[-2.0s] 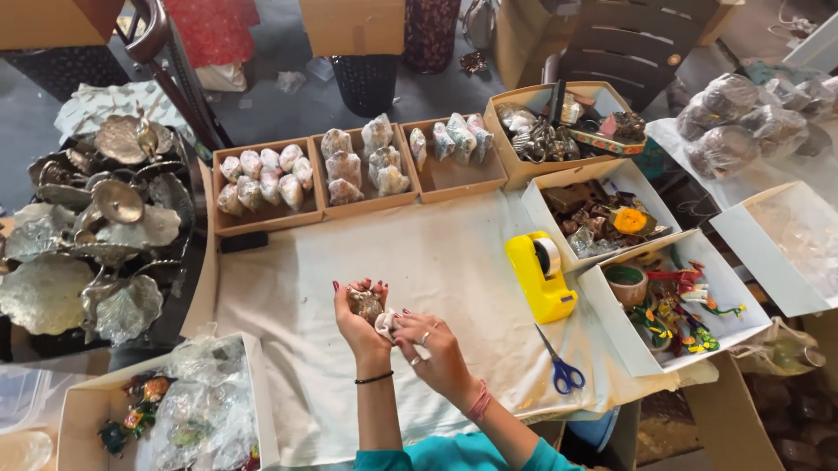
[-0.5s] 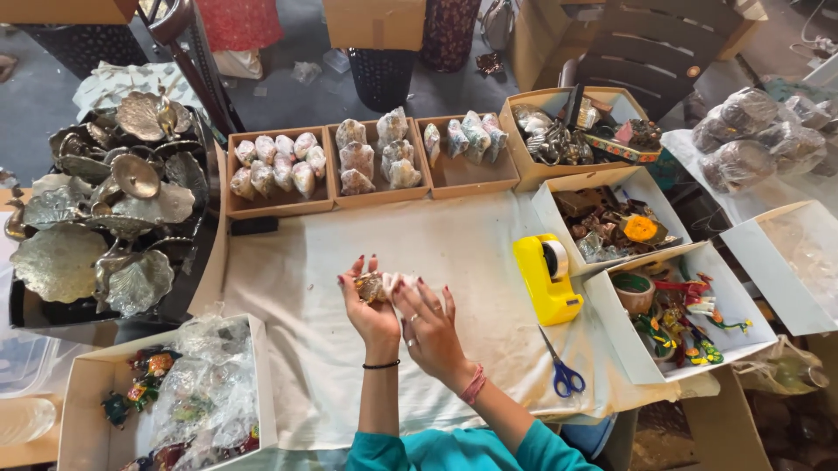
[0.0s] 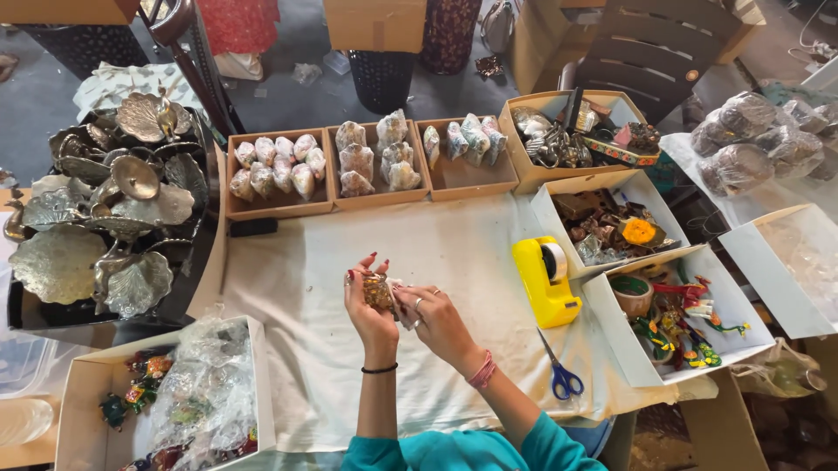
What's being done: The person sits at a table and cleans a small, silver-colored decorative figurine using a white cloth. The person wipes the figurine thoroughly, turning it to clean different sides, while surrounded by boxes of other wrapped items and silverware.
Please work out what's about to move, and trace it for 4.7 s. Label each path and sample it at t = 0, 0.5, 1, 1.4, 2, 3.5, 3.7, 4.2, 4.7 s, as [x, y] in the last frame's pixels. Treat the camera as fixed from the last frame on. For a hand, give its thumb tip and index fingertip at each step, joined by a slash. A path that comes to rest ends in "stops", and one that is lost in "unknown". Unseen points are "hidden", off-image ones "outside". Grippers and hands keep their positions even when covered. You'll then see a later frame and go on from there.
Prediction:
small silver figurine: [377, 292] [374, 290] [379, 296] [380, 296] [387, 302] [382, 307] [394, 320] [389, 312] [383, 308]
small white wiping cloth: [402, 304] [400, 293] [406, 319] [409, 320] [416, 325] [413, 306] [417, 323] stops
left hand: [351, 274]/[365, 271] [345, 275]/[362, 267] [359, 275]/[367, 275] [360, 276]/[369, 279] [366, 281]/[380, 287] [348, 287]/[361, 289] [371, 295]/[387, 296] [371, 292]/[386, 296] [366, 277]/[376, 279]
right hand: [412, 316]/[397, 299] [406, 312]/[401, 298] [404, 315]/[400, 301] [404, 314]/[402, 305] [422, 304]/[412, 309] [429, 305]/[421, 296] [420, 312]/[410, 305] [418, 325]/[411, 303] [423, 333]/[417, 324]

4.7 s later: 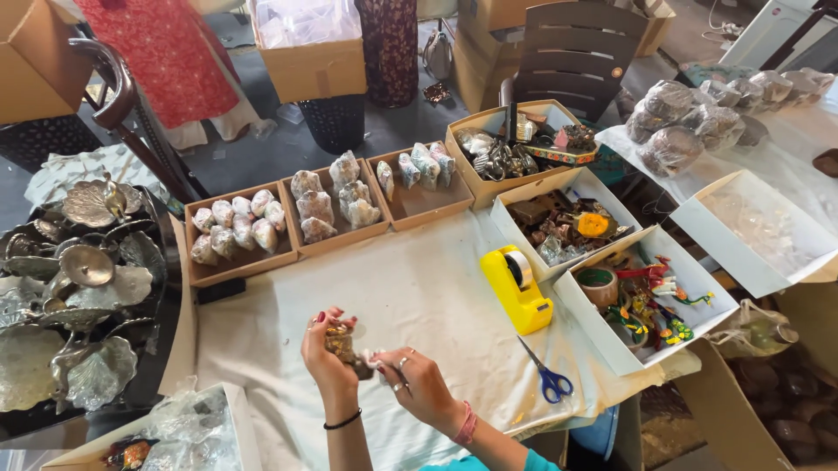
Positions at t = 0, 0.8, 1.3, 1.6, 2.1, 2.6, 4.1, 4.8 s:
small silver figurine: [343, 348] [347, 345] [347, 351] [342, 347] [341, 347] [338, 348] [355, 346] [377, 310]
small white wiping cloth: [373, 360] [376, 370] [381, 360] [369, 357] [366, 356] [366, 344] [383, 358] [406, 330]
left hand: [321, 320]/[333, 319] [326, 323]/[338, 327] [317, 327]/[331, 331] [316, 326]/[326, 328] [313, 329]/[323, 329] [302, 329]/[310, 329] [327, 322]/[344, 324] [368, 309]/[395, 300]
right hand: [386, 366]/[378, 358] [379, 364]/[370, 349] [380, 351]/[376, 357] [377, 369]/[366, 344] [375, 370]/[368, 348] [393, 353]/[373, 333] [380, 354]/[376, 363] [409, 315]/[400, 329]

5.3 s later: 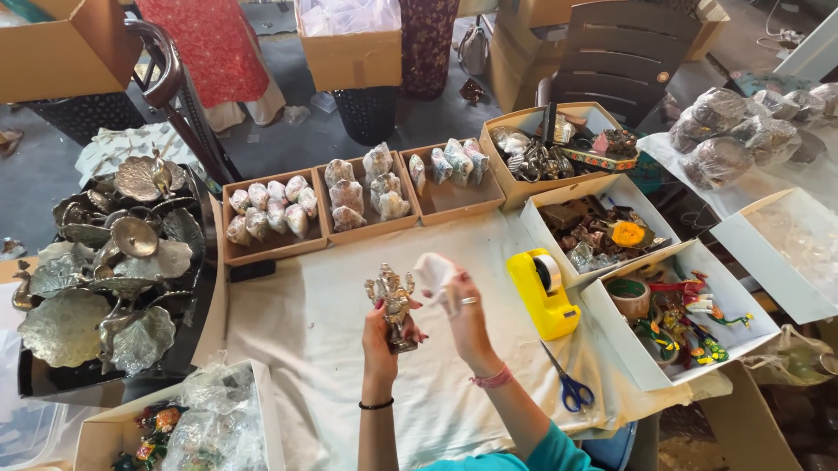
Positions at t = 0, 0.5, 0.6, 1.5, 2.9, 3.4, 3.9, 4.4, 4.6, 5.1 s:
small silver figurine: [393, 306] [412, 312] [411, 314] [403, 313] [389, 308] [387, 307] [393, 312] [384, 309] [397, 312] [414, 286]
small white wiping cloth: [433, 276] [437, 288] [444, 287] [435, 286] [394, 286] [411, 290] [392, 274] [420, 280] [412, 281] [431, 269]
left hand: [379, 305]/[410, 306] [391, 303]/[420, 323] [388, 303]/[423, 325] [374, 303]/[412, 325] [369, 300]/[398, 317] [356, 304]/[400, 308] [372, 304]/[402, 315] [340, 304]/[404, 310] [365, 299]/[409, 314] [407, 300]/[422, 301]
right hand: [468, 276]/[444, 264] [441, 286]/[431, 281] [455, 276]/[437, 275] [451, 289]/[443, 270] [400, 314]/[388, 300] [423, 306]/[424, 291] [410, 313]/[390, 293] [438, 290]/[439, 270] [416, 286]/[410, 271] [432, 257]/[427, 256]

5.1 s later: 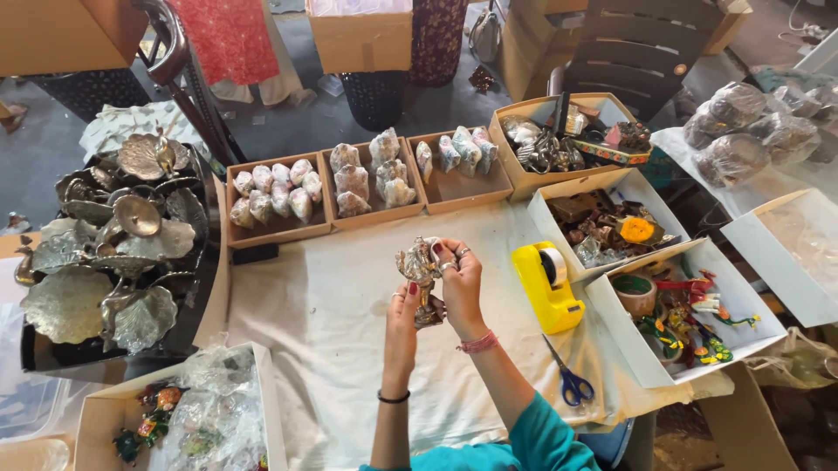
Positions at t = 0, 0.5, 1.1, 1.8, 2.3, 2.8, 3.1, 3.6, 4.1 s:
small silver figurine: [419, 276] [400, 276] [386, 279] [373, 282] [373, 283] [377, 284] [365, 284] [376, 287] [363, 288]
small white wiping cloth: [437, 259] [424, 296] [410, 315] [423, 297] [410, 315] [405, 317] [397, 319] [402, 313] [400, 310]
left hand: [412, 289]/[427, 291] [390, 282]/[402, 274] [378, 284]/[392, 287] [357, 286]/[384, 279] [358, 290]/[389, 281] [362, 290]/[392, 283] [349, 293]/[380, 284] [354, 288]/[391, 289] [368, 287]/[384, 273]
right hand: [439, 247]/[433, 246] [424, 288]/[418, 274] [407, 314]/[401, 302] [436, 296]/[431, 287] [404, 317]/[402, 296] [406, 313]/[400, 298] [400, 320]/[397, 301] [405, 311]/[400, 298] [402, 322]/[402, 306]

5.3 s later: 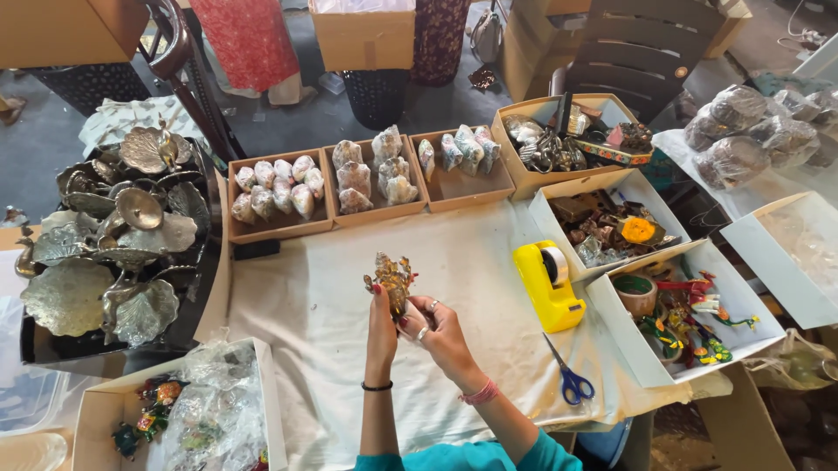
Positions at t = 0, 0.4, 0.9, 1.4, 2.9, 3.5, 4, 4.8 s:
small silver figurine: [393, 284] [375, 289] [365, 289] [366, 288] [367, 287] [372, 289] [384, 298] [403, 289]
small white wiping cloth: [419, 318] [406, 319] [401, 321] [400, 320] [393, 319] [396, 324] [411, 323] [417, 318]
left hand: [371, 285]/[404, 277] [367, 283]/[388, 281] [366, 283]/[377, 288] [370, 282]/[371, 282] [358, 286]/[377, 275] [348, 289]/[381, 268] [361, 281]/[367, 276] [381, 280]/[386, 272]

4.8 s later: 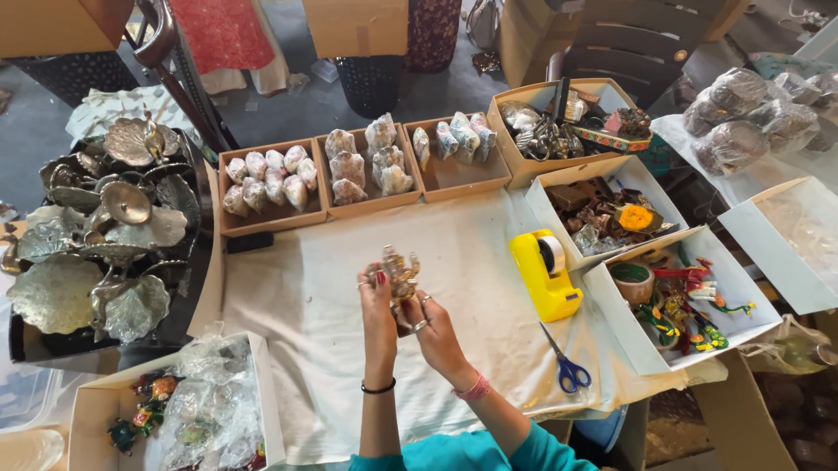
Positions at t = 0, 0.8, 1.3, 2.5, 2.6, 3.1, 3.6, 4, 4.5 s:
small silver figurine: [399, 283] [399, 269] [387, 265] [394, 272] [395, 273] [399, 267] [393, 270] [396, 275] [405, 281]
small white wiping cloth: [414, 311] [465, 272] [396, 267] [408, 254] [406, 253] [398, 268] [402, 258] [436, 252] [414, 255]
left hand: [377, 274]/[382, 265] [384, 280]/[410, 280] [356, 294]/[387, 269] [378, 278]/[396, 270] [380, 282]/[396, 276] [387, 280]/[394, 283] [377, 284]/[389, 274] [370, 279]/[397, 273] [374, 275]/[407, 298]
right hand: [407, 300]/[400, 307] [481, 264]/[457, 257] [405, 295]/[393, 275] [407, 268]/[402, 259] [412, 261]/[403, 248] [403, 264]/[398, 259] [407, 261]/[399, 255] [456, 241]/[451, 237] [427, 257]/[426, 240]

